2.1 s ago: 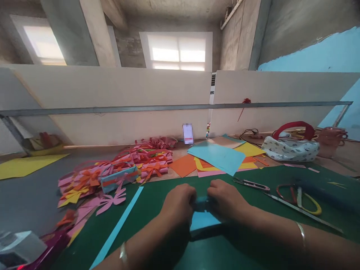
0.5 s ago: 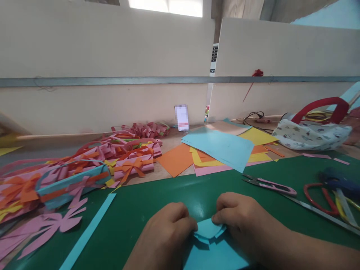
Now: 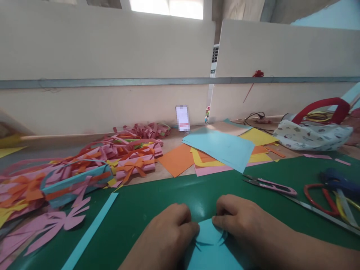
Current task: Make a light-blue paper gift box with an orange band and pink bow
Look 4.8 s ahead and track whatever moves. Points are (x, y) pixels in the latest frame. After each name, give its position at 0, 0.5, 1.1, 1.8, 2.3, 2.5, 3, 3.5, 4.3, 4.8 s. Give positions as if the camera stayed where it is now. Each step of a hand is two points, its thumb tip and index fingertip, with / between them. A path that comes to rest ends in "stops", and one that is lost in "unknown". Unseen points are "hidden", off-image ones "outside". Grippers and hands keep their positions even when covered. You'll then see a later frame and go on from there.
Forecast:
light-blue folded paper box: (212, 248) (213, 252) (219, 250) (218, 248) (210, 241) outside outside outside outside outside
dark-blue hot glue gun: (343, 184) (343, 184) (343, 184) (343, 184) (343, 184) (343, 184) (341, 190) outside outside outside
left hand: (188, 244)/(191, 248) (193, 237)/(196, 239) (194, 230)/(191, 247) (197, 243)/(196, 200) (208, 236)/(206, 199) (219, 264)/(213, 227) outside/(207, 237) outside/(208, 255) outside/(205, 249) outside/(208, 249)
right hand: (225, 230)/(223, 235) (218, 230)/(214, 227) (232, 235)/(235, 241) (225, 211)/(225, 221) (239, 224)/(231, 215) outside outside/(352, 197) outside unknown

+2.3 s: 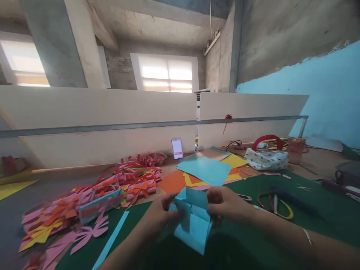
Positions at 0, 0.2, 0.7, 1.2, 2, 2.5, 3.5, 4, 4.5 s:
light-blue folded paper box: (192, 219) (193, 236) (191, 253) (185, 266) (183, 269) (184, 265) (185, 262) (188, 260) (193, 256)
dark-blue hot glue gun: (292, 200) (292, 200) (291, 198) (255, 252) (226, 242) (237, 234) (234, 261) outside hidden
left hand: (190, 212)/(191, 200) (193, 219)/(194, 213) (192, 235)/(193, 225) (189, 238)/(193, 234) (188, 238)/(192, 232) (188, 237)/(193, 230) (183, 235)/(191, 224) (185, 239)/(195, 230) (188, 235)/(196, 227)
right hand: (207, 210)/(204, 207) (235, 245)/(225, 238) (304, 208)/(293, 201) (243, 250)/(243, 251) outside/(236, 252) (245, 266)/(248, 252) (234, 260)/(246, 260) (248, 261)/(254, 269) unknown

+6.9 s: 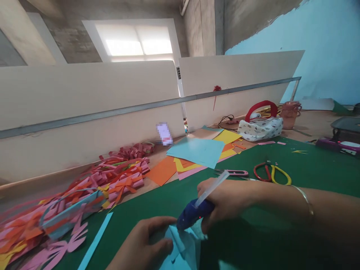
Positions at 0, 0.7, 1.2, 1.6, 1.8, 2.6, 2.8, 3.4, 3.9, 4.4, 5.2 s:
light-blue folded paper box: (181, 251) (174, 234) (177, 241) (187, 245) (184, 253) (174, 249) (182, 247) (176, 249) (174, 226) (175, 235) (179, 230)
dark-blue hot glue gun: (195, 212) (194, 201) (199, 198) (207, 189) (201, 193) (229, 209) (234, 206) (256, 189) (272, 176) stops
left hand: (177, 242)/(183, 224) (166, 215)/(168, 212) (174, 223)/(179, 231) (176, 233)/(183, 216) (182, 228)/(178, 252) (167, 230)/(176, 231) (170, 227)/(176, 236) (169, 218)/(169, 233) (162, 219)/(168, 211) (163, 233)/(170, 229) (158, 225)/(166, 206)
right hand: (204, 236)/(206, 221) (195, 247)/(190, 217) (199, 215)/(199, 212) (202, 211)/(201, 203) (197, 225)/(196, 215) (217, 198)/(208, 201) (219, 206)/(215, 209) unknown

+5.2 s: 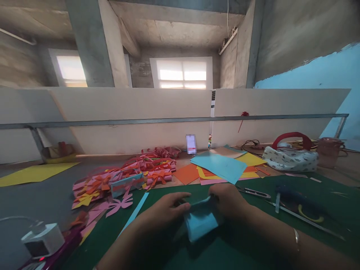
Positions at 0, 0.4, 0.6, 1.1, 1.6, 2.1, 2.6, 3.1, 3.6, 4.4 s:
light-blue folded paper box: (201, 219) (198, 201) (195, 201) (195, 195) (198, 197) (199, 196) (199, 194) (198, 192) (198, 194) (198, 198)
left hand: (190, 204)/(192, 197) (188, 228)/(190, 181) (188, 210)/(190, 188) (188, 203)/(189, 186) (194, 207)/(194, 193) (193, 206)/(193, 185) (195, 204)/(192, 189) (196, 197)/(196, 194) (198, 199)/(197, 188) (175, 205)/(182, 197)
right hand: (214, 198)/(212, 202) (216, 192)/(213, 194) (211, 194)/(205, 193) (206, 209)/(199, 183) (202, 208)/(199, 186) (205, 205)/(200, 186) (205, 209)/(198, 194) (201, 210)/(192, 191) (200, 207)/(189, 193) (205, 210)/(200, 185)

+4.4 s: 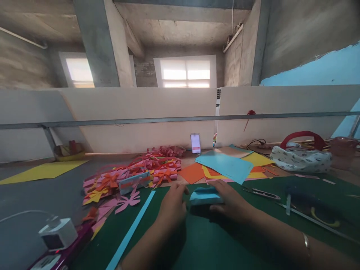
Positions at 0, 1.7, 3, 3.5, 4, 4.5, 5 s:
dark-blue hot glue gun: (309, 202) (309, 202) (292, 183) (262, 225) (258, 228) (258, 225) (326, 201)
long light-blue paper strip: (133, 229) (153, 228) (172, 242) (182, 244) (179, 248) (176, 253) (182, 237)
left hand: (182, 204)/(189, 197) (166, 200)/(162, 202) (213, 212)/(218, 202) (209, 217)/(219, 211) unknown
right hand: (212, 210)/(206, 184) (218, 188)/(211, 191) (290, 190)/(292, 195) (256, 229)/(265, 237) (254, 227)/(269, 240) (254, 228)/(267, 236) (313, 206)/(312, 199)

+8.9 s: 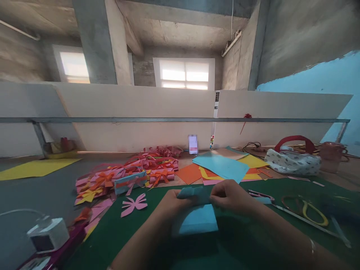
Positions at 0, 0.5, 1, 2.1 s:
light-blue folded paper box: (195, 214) (199, 219) (200, 222) (200, 213)
long light-blue paper strip: (253, 200) (256, 203) (250, 201) (235, 175)
left hand: (203, 197)/(201, 202) (209, 205)/(204, 210) (212, 207)/(207, 212) (193, 196)/(197, 195)
right hand: (209, 201)/(212, 207) (212, 205)/(211, 210) (209, 207)/(211, 214) (206, 190)/(197, 179)

